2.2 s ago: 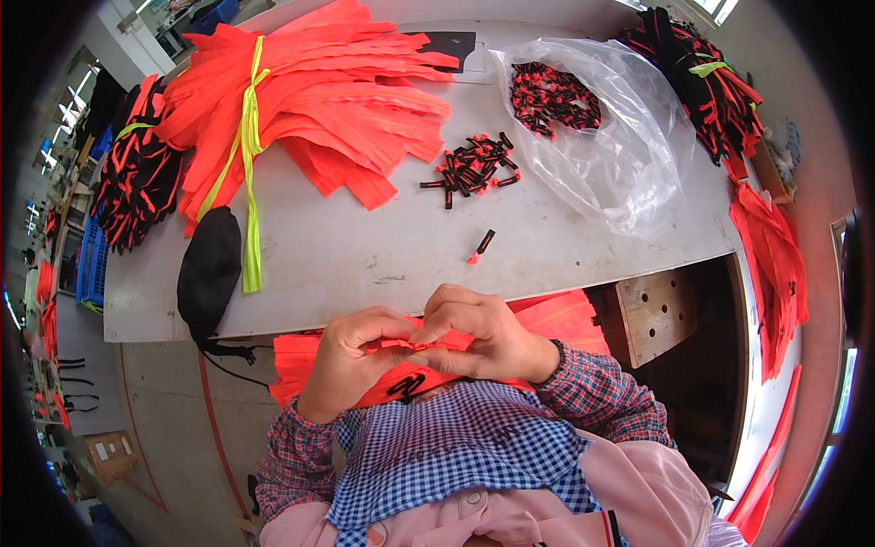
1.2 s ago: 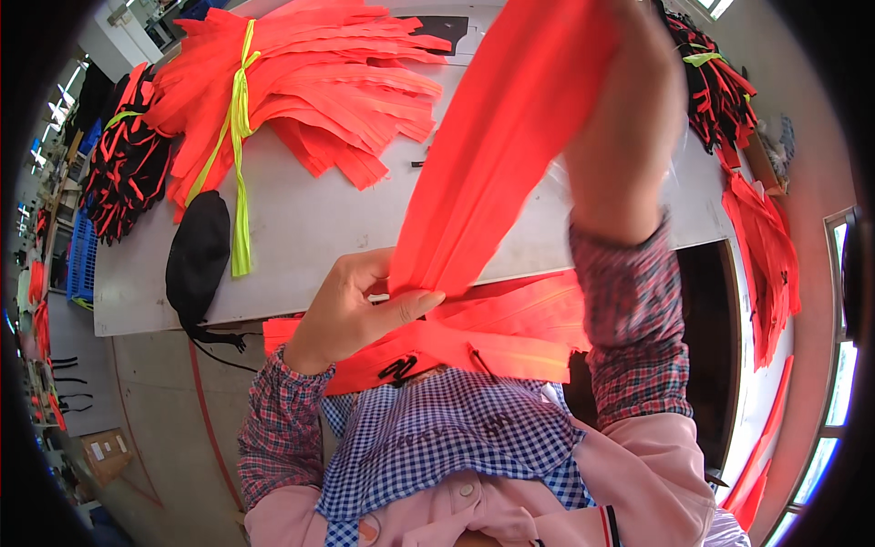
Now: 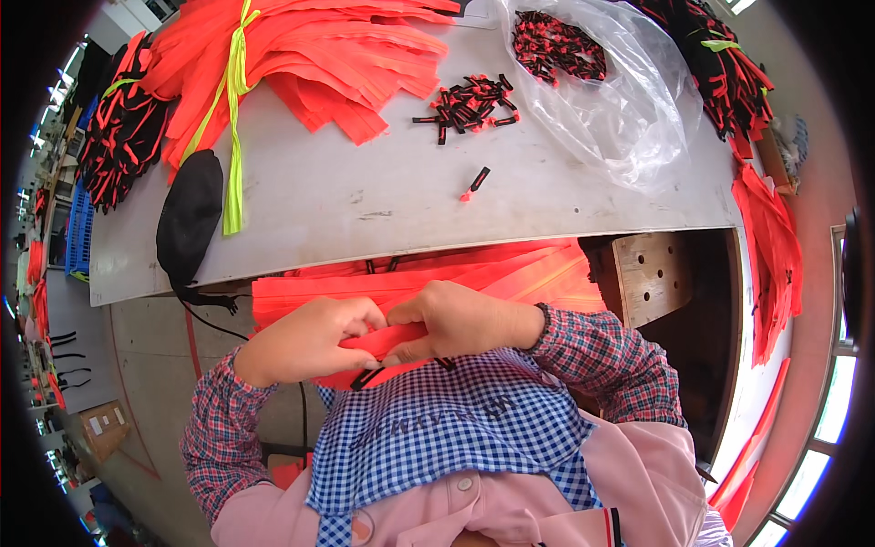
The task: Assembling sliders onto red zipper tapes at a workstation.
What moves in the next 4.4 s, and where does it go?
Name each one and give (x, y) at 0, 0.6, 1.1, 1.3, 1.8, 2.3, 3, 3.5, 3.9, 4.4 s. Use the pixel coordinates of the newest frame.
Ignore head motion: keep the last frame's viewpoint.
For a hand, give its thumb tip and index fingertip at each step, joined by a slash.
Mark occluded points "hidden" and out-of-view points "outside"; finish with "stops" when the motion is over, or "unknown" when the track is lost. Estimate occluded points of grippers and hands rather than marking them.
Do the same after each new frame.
stack of red zipper tapes: (424, 290) (424, 290) (452, 299) (457, 299) (457, 318) (459, 326) (433, 315) (450, 329) (453, 329) (457, 330)
left hand: (372, 375)/(374, 340) (366, 352)/(369, 314) (465, 288)/(442, 239) (473, 273)/(457, 230) (473, 313)/(464, 269) (468, 380)/(435, 323) (443, 376)/(469, 343) (444, 336)/(475, 302) (438, 353)/(463, 284) (468, 367)/(498, 324)
right hand: (398, 366)/(397, 331) (413, 347)/(416, 329) (474, 331)/(473, 272) (475, 330)/(477, 270) (484, 332)/(482, 257) (448, 287)/(473, 277) (449, 280)/(463, 276) (480, 295)/(468, 306) (488, 293)/(470, 317) (487, 286)/(456, 297)

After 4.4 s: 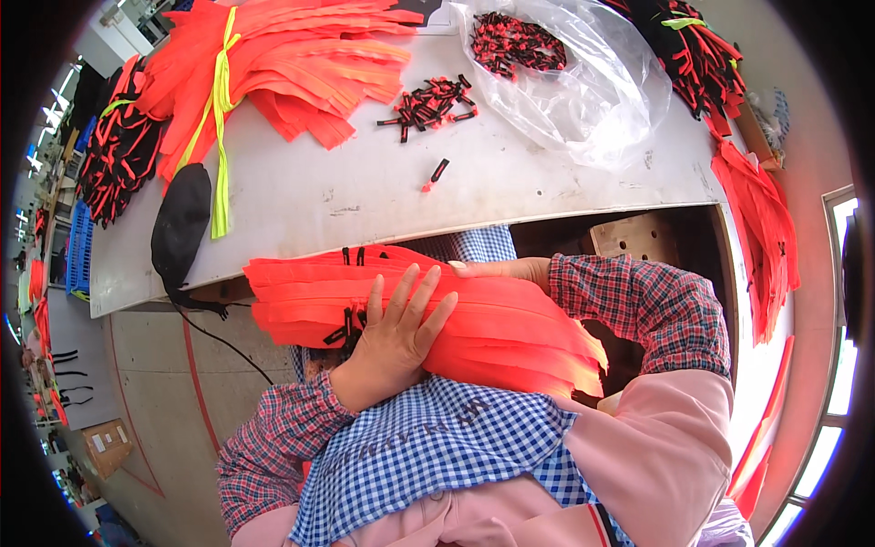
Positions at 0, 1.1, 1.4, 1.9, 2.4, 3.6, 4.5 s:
stack of red zipper tapes: (431, 317) (580, 259) (641, 236) (814, 158) (762, 239) stops
left hand: (435, 347)/(455, 296) (656, 249)/(758, 253) (773, 215)/(804, 240) unknown
right hand: (443, 261)/(421, 279) (750, 221)/(711, 198) (794, 262)/(775, 234) unknown

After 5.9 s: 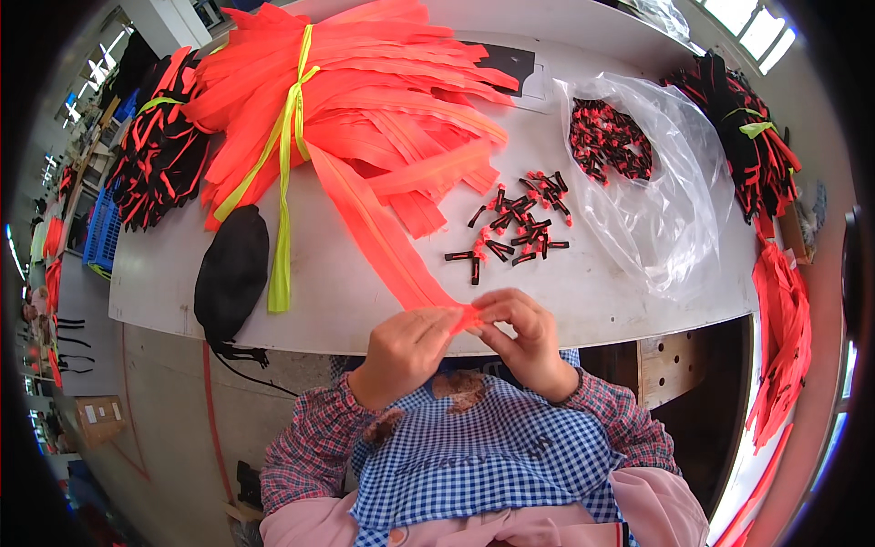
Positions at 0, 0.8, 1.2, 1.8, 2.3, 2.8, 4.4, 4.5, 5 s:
red zipper tape: (380, 235) (203, 270) (293, 297) (448, 332) (485, 375) (262, 326) (474, 391) (474, 392) (463, 406)
red slider with black pull tab: (461, 256) (461, 256) (461, 256) (461, 256) (461, 256) (461, 256) hidden hidden (474, 372)
left hand: (440, 328)/(453, 309) (106, 399)/(114, 380) unknown
right hand: (474, 332)/(476, 313) (435, 225)/(431, 210) (480, 87)/(487, 70) (479, 322)/(470, 312) (501, 333)/(491, 356) (498, 274)/(499, 268) (505, 354)/(491, 332) (502, 348)/(489, 321) (499, 347)/(491, 348)

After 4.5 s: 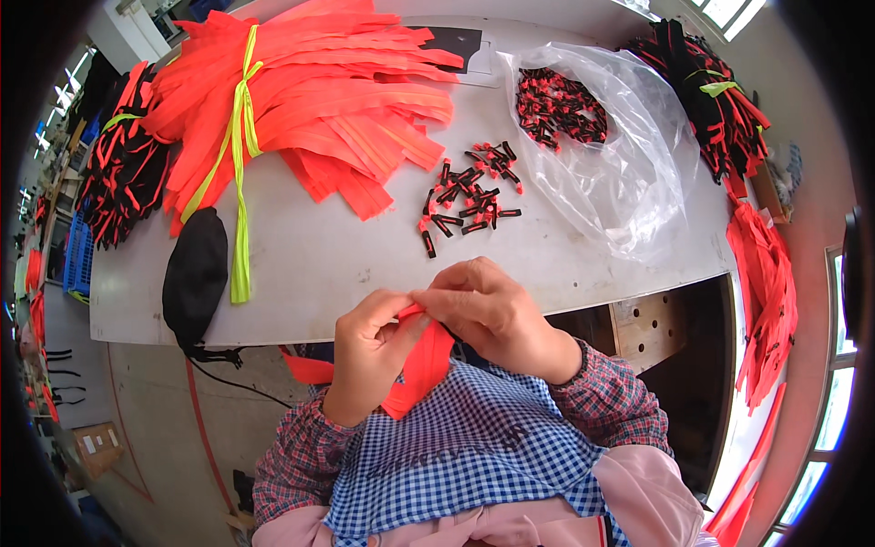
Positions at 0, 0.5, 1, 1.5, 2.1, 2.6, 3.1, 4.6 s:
red zipper tape: (421, 364) (410, 379) (414, 384) (409, 388) (403, 383) (408, 385) (412, 386) (416, 389)
red slider with black pull tab: hidden (420, 342) (431, 355) (421, 369) (433, 358) (391, 358) (397, 357) (443, 347)
left hand: (424, 317)/(422, 296) (410, 321)/(420, 289) (420, 332)/(432, 307) (418, 343)/(432, 321) (418, 346)/(420, 312) (416, 342)/(420, 316) (421, 351)/(431, 317) (429, 358)/(432, 341)
right hand: (445, 316)/(426, 288) (442, 315)/(434, 316) (440, 320)/(448, 325) (437, 331)/(444, 339) (436, 337)/(432, 336) (434, 344)/(433, 351) (436, 336)/(439, 341) (433, 370)/(433, 350)

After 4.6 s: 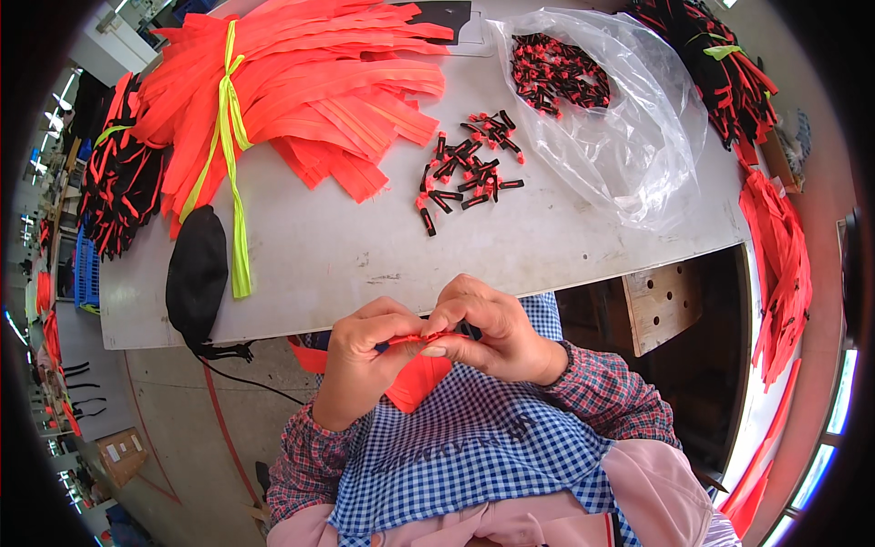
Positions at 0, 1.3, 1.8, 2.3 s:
red zipper tape: (414, 377) (389, 407) (457, 357) (468, 285)
left hand: (428, 344)/(429, 326) (444, 335)/(442, 317) (486, 368)/(484, 342) (326, 339)/(325, 325)
right hand: (430, 357)/(429, 337) (458, 292)/(458, 297) (594, 161)/(577, 131) (703, 217)/(700, 218)

